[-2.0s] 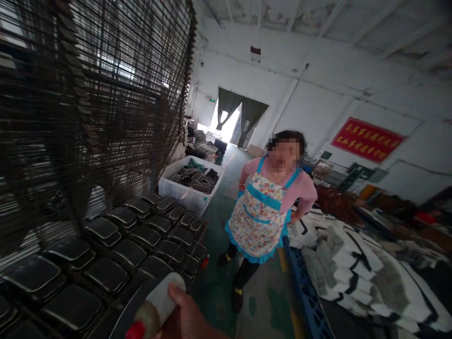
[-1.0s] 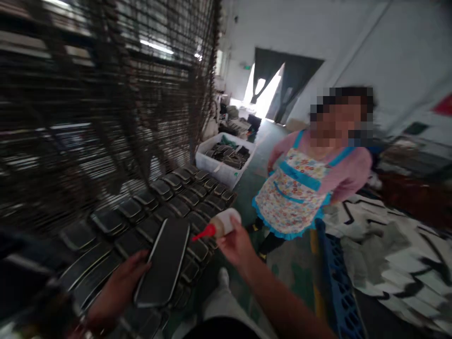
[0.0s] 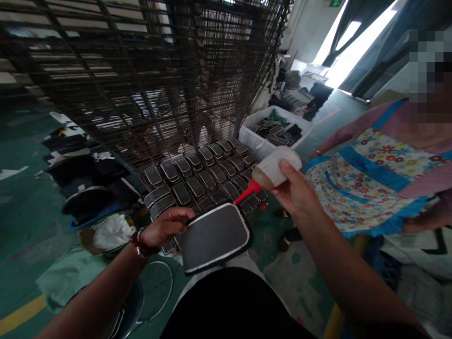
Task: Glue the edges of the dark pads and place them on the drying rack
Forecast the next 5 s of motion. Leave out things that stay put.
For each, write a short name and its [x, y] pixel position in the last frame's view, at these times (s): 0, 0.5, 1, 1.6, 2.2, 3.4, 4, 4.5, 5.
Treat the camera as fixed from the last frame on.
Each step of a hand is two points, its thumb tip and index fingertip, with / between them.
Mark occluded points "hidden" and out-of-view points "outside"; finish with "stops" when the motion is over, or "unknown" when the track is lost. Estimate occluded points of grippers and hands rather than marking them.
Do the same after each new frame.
glue bottle with red nozzle: [274, 169] [274, 172] [273, 176] [269, 176] [267, 178] [278, 179] [267, 190] [255, 199] [252, 198]
dark pad with white edge: [214, 237] [213, 235] [206, 226] [205, 225] [205, 228] [214, 217] [209, 221] [203, 218] [195, 208]
left hand: [187, 232]/[193, 223] [186, 228]/[192, 221] [181, 221]/[186, 217] [182, 220]/[187, 214] [180, 223]/[185, 215] [198, 217]/[198, 207] [197, 215]/[196, 206] [191, 210]/[191, 202] [184, 203]/[182, 197]
right hand: [283, 161]/[277, 160] [282, 163]/[275, 164] [282, 168]/[274, 170] [276, 167]/[269, 168] [275, 171]/[269, 171] [284, 173]/[283, 172] [272, 186]/[269, 181] [259, 201]/[261, 184] [254, 200]/[257, 182]

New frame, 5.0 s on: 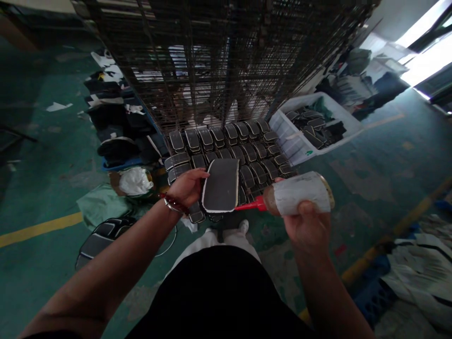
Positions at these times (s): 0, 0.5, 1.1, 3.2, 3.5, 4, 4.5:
glue bottle with red nozzle: [297, 196] [301, 190] [300, 186] [255, 197] [274, 200] [281, 202] [356, 183]
dark pad with white edge: [221, 186] [223, 176] [221, 175] [235, 174] [238, 181] [239, 193] [242, 206]
left hand: [211, 177]/[210, 171] [209, 179]/[206, 171] [207, 179]/[204, 171] [238, 198]/[234, 192] [200, 182]/[203, 180] [219, 206]/[228, 184] [218, 223]/[230, 211]
right hand: [303, 200]/[307, 180] [303, 193]/[313, 176] [300, 190]/[316, 171] [267, 190]/[260, 187] [287, 193]/[271, 186] [298, 194]/[283, 188] [383, 179]/[362, 174]

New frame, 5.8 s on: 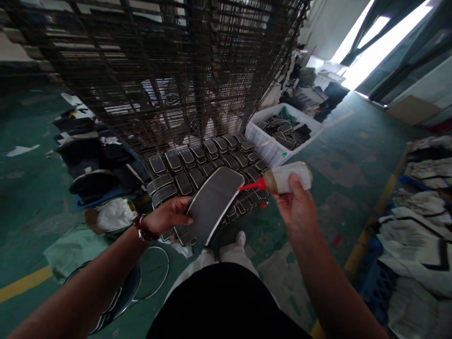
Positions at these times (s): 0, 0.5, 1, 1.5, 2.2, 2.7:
glue bottle with red nozzle: [286, 180] [275, 187] [266, 197] [261, 209] [268, 176] [251, 186]
dark pad with white edge: [215, 205] [211, 206] [206, 210] [203, 208] [211, 203] [214, 202]
left hand: [195, 224]/[206, 208] [193, 221]/[203, 204] [193, 216]/[205, 199] [193, 211]/[204, 198] [205, 220]/[208, 205] [211, 218]/[214, 204]
right hand: [294, 174]/[291, 171] [282, 184]/[280, 181] [271, 198]/[272, 185] [263, 215]/[269, 188] [276, 169]/[273, 169] [257, 182]/[260, 174]

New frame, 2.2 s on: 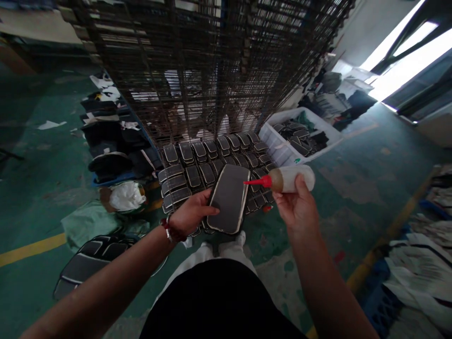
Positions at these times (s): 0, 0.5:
glue bottle with red nozzle: [290, 180] [271, 187]
right hand: [300, 173]/[295, 173] [280, 184]/[281, 176]

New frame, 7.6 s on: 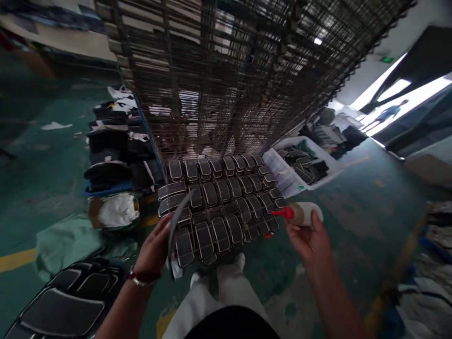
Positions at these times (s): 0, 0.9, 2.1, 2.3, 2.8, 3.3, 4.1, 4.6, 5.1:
glue bottle with red nozzle: [303, 215] [342, 203] [353, 218] [351, 220] [337, 216] [324, 225] [312, 255] [311, 255] [320, 239]
dark pad with white edge: [175, 226] [245, 267] [239, 255] [240, 251] [238, 242] [235, 249] [230, 249] [222, 233] [223, 225]
left hand: [174, 225]/[175, 216] [228, 252]/[231, 250] [221, 243]/[223, 237] [220, 240]/[222, 233] [221, 239]/[220, 229] [221, 243]/[219, 232] [222, 233]/[219, 225] [212, 222]/[211, 217] [207, 228]/[208, 216]
right hand: [311, 209]/[305, 208] [360, 200]/[342, 191] [371, 217]/[351, 213] [373, 218]/[349, 212] [357, 212]/[341, 207] [337, 222]/[327, 216] [323, 259]/[313, 233] [320, 260]/[313, 239] [334, 243]/[328, 222]

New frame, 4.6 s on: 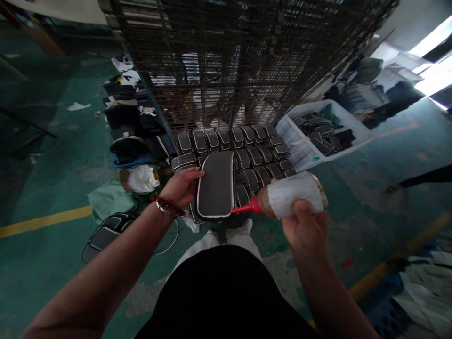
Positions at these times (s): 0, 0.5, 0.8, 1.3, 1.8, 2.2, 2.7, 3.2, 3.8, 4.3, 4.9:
glue bottle with red nozzle: [290, 196] [305, 185] [296, 188] [281, 192] [271, 191] [381, 140] [284, 191] [259, 188] [273, 182] [306, 158] [327, 139]
dark pad with white edge: [216, 185] [220, 180] [220, 179] [219, 178] [217, 176] [208, 178] [227, 168] [233, 170] [241, 174] [237, 171] [240, 182]
left hand: [207, 175]/[206, 170] [204, 182]/[206, 173] [205, 182]/[205, 173] [204, 181]/[204, 171] [204, 181]/[203, 170] [207, 187]/[202, 184] [227, 178]/[221, 179] unknown
right hand: [297, 198]/[296, 184] [316, 186]/[317, 171] [304, 189]/[306, 174] [291, 193]/[293, 176] [281, 187]/[276, 180] [359, 159]/[346, 157] [301, 182]/[290, 180] [269, 181]/[264, 180] [280, 168]/[268, 168] [319, 145]/[305, 146] [343, 131]/[333, 133]

